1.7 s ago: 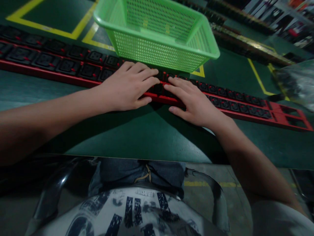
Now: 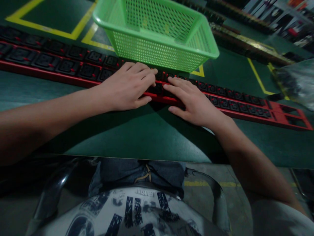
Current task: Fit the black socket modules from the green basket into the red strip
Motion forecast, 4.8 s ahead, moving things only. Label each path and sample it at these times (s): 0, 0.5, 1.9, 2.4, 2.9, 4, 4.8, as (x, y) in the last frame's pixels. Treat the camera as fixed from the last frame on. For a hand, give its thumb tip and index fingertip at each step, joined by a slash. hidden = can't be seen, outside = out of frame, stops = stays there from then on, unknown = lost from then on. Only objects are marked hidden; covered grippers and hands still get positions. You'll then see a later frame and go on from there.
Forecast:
left hand: (153, 103)/(156, 87) (151, 97)/(157, 85) (152, 97)/(157, 72) (154, 100)/(156, 74) (153, 90)/(153, 84) (149, 99)/(164, 78) (150, 100)/(162, 80)

